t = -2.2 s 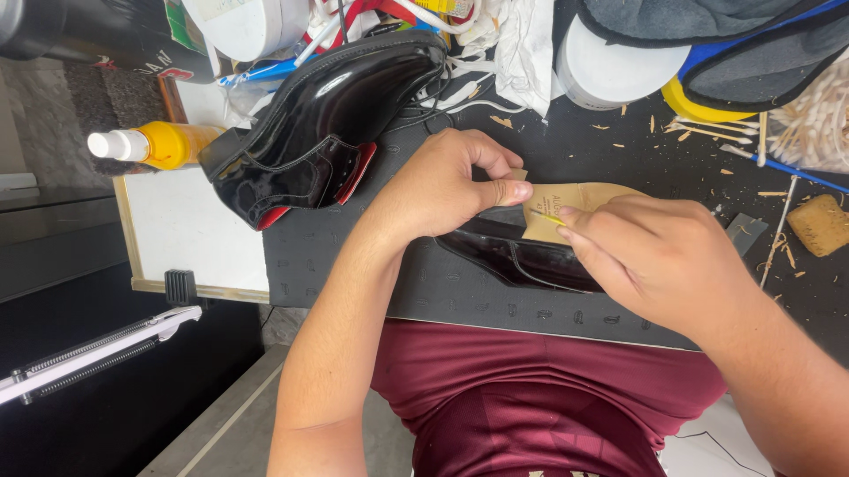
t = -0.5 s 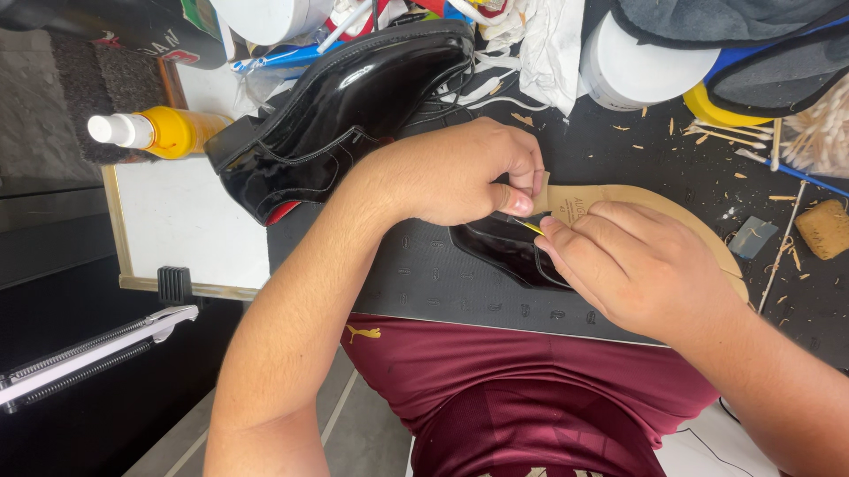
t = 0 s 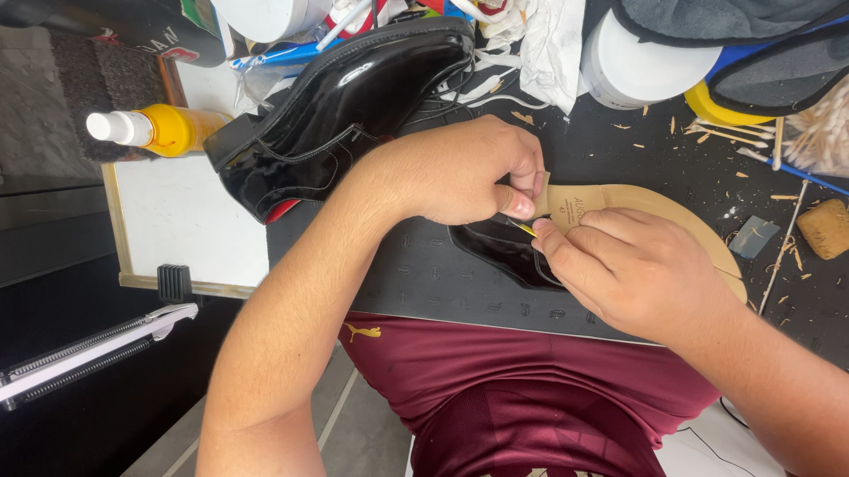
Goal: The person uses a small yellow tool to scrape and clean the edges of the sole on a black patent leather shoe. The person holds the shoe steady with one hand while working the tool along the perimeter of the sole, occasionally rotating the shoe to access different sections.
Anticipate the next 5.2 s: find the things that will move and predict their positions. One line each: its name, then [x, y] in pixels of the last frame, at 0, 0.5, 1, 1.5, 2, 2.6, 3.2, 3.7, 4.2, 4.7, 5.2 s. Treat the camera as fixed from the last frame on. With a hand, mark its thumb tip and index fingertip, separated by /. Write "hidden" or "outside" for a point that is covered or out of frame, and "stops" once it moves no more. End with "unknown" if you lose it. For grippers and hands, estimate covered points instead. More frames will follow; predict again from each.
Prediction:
small yellow scraping tool: [528, 228] [530, 228] [530, 226] [535, 223] [530, 222] [532, 226] [530, 225] [528, 225] [531, 228] [529, 225] [565, 238]
right hand: [544, 245]/[556, 247] [544, 248]/[564, 251] [543, 247]/[559, 242] [547, 245]/[577, 253] [544, 244]/[560, 239] [547, 246]/[575, 253] [544, 247]/[564, 244] [540, 243]/[572, 255] [548, 247]/[570, 251] [542, 244]/[568, 247] [583, 262]/[581, 236]

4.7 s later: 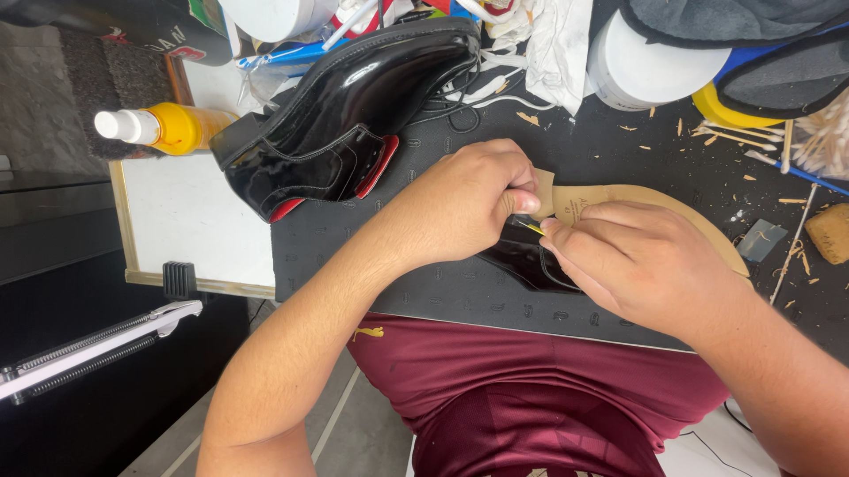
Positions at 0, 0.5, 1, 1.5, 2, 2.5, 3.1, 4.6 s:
small yellow scraping tool: [535, 228] [571, 241] [581, 253] [563, 240] [542, 234] [542, 232] [541, 234] [555, 228]
left hand: [535, 199]/[524, 195] [535, 210]/[522, 206] [549, 230]/[527, 215] [546, 212]/[517, 213] [545, 210]/[521, 210] [548, 205]/[509, 211] [548, 210]/[519, 214] [546, 200]/[520, 208]
right hand: [548, 247]/[574, 250] [589, 265]/[587, 239] [604, 264]/[608, 248] [579, 250]/[593, 242] [563, 260]/[569, 251] [560, 253]/[577, 254] [564, 257]/[570, 247] [572, 257]/[584, 247]

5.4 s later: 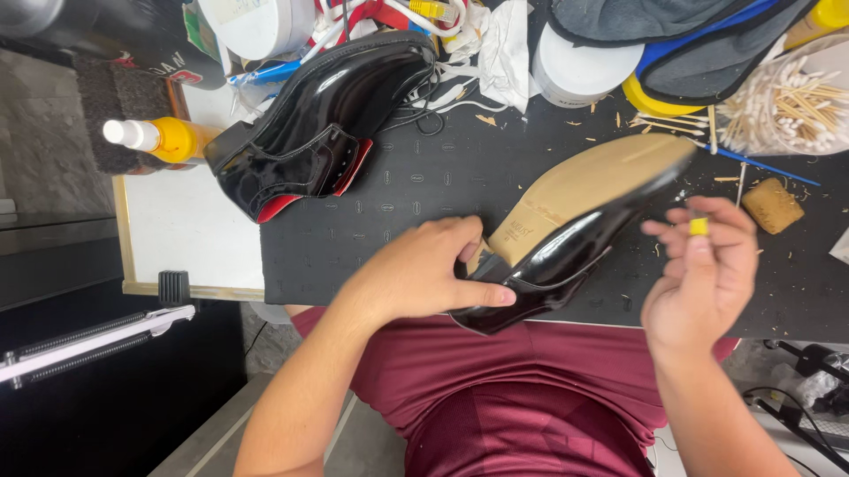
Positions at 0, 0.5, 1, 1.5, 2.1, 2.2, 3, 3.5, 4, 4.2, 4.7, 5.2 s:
black patent shoe with tan sole: [573, 232] [513, 192] [514, 187] [509, 192] [494, 178] stops
small yellow scraping tool: [698, 227] [653, 233] [620, 177] [634, 177] [659, 227] [672, 258] [618, 234] [612, 240] [639, 233] [629, 239] [627, 238] [616, 244]
left hand: [505, 304]/[455, 269] [553, 274]/[525, 264] [549, 268]/[531, 246] [555, 264]/[536, 277] [550, 235]/[557, 247] [548, 233]/[555, 246] [556, 241]/[568, 251] stops
right hand: [698, 237]/[697, 227] [656, 247]/[648, 239] [626, 191]/[621, 189] [635, 186]/[630, 179] [652, 223]/[665, 228] [646, 244]/[675, 244] [587, 234]/[584, 222] [575, 241]/[574, 225] [614, 237]/[601, 226] [601, 240]/[592, 227] [596, 239]/[590, 227] [578, 246]/[577, 228]

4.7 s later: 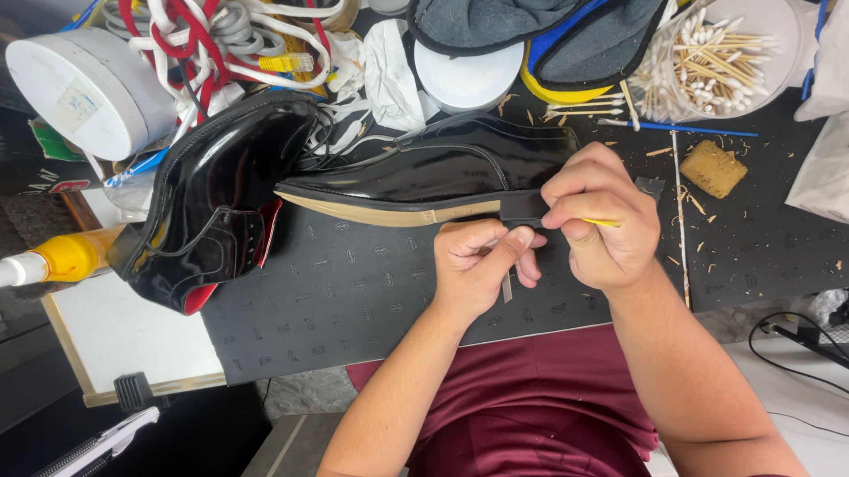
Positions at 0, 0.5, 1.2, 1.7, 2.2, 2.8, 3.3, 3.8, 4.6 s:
small yellow scraping tool: [593, 221] [582, 230] [575, 224] [597, 217] [584, 231] [588, 221] [583, 225] [570, 224] [599, 207]
left hand: [526, 233]/[538, 244] [524, 231]/[537, 242] [532, 232]/[543, 249] [530, 233]/[543, 243] [527, 233]/[540, 251] [527, 233]/[541, 241] [524, 234]/[539, 240] [528, 233]/[540, 246] [527, 232]/[506, 232]
right hand: [555, 231]/[550, 213] [537, 243]/[535, 217] [529, 236]/[528, 212] [560, 228]/[551, 211] [545, 241]/[539, 220] [547, 228]/[542, 215] [544, 240]/[540, 216] [524, 232]/[525, 211] [566, 224]/[555, 207]

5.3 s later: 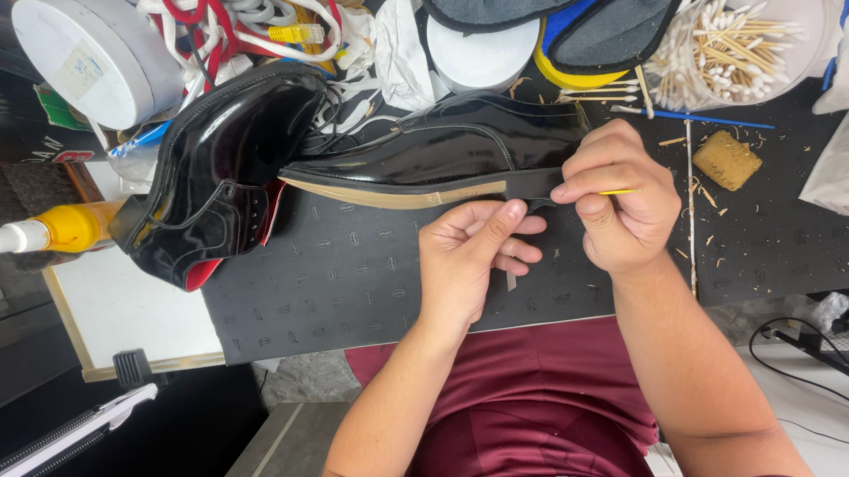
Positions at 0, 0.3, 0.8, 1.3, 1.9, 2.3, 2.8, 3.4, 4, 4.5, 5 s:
black patent shoe with tan sole: [440, 150] [443, 151] [443, 153] [444, 153] [440, 151] [446, 153] [442, 156] [430, 169] stops
small yellow scraping tool: [608, 193] [603, 198] [567, 226] [564, 222] [562, 211] [566, 218] [582, 218] [557, 215] [547, 204] [555, 194] [577, 181]
left hand: [511, 206]/[523, 211] [520, 208]/[537, 211] [524, 226]/[531, 215] [525, 226]/[528, 211] [521, 222]/[535, 213] [528, 221]/[537, 220] [525, 222]/[531, 224] [502, 230]/[520, 230] [511, 232]/[519, 237] [508, 229]/[518, 229] [509, 228]/[518, 226]
right hand: [571, 207]/[562, 190] [571, 213]/[575, 191] [516, 239]/[533, 211] [515, 230]/[527, 207] [541, 221]/[549, 208] [525, 227]/[527, 209] [541, 224]/[547, 210] [526, 220]/[536, 211] [516, 217]/[521, 209] [521, 204]/[527, 204] [543, 191]/[549, 197]

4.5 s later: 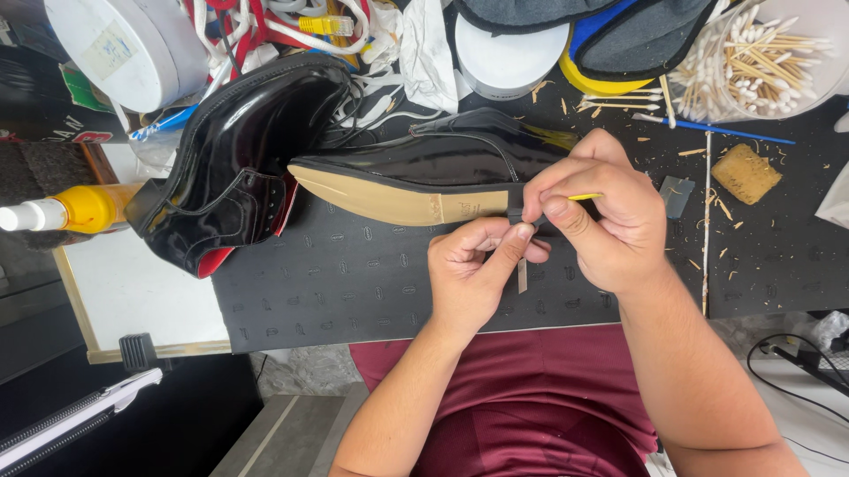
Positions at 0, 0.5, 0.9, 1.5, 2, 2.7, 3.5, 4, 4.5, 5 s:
small yellow scraping tool: [577, 197] [600, 185] [579, 202] [563, 207] [611, 188] [618, 164] [582, 181] [599, 171] stops
left hand: [523, 230]/[533, 231] [525, 229]/[534, 228] [523, 235]/[530, 222] [522, 234]/[531, 222] [531, 231]/[543, 224] [536, 213]/[527, 204] [531, 209]/[521, 209] [527, 207]/[522, 205] [526, 206]/[520, 206] [520, 205]/[520, 206]
right hand: [542, 205]/[548, 206] [565, 194]/[570, 200] [546, 216]/[550, 206] [530, 220]/[536, 214] [581, 197]/[582, 199] [596, 173]/[595, 168] [541, 192]/[553, 188] [557, 184]/[570, 180] stops

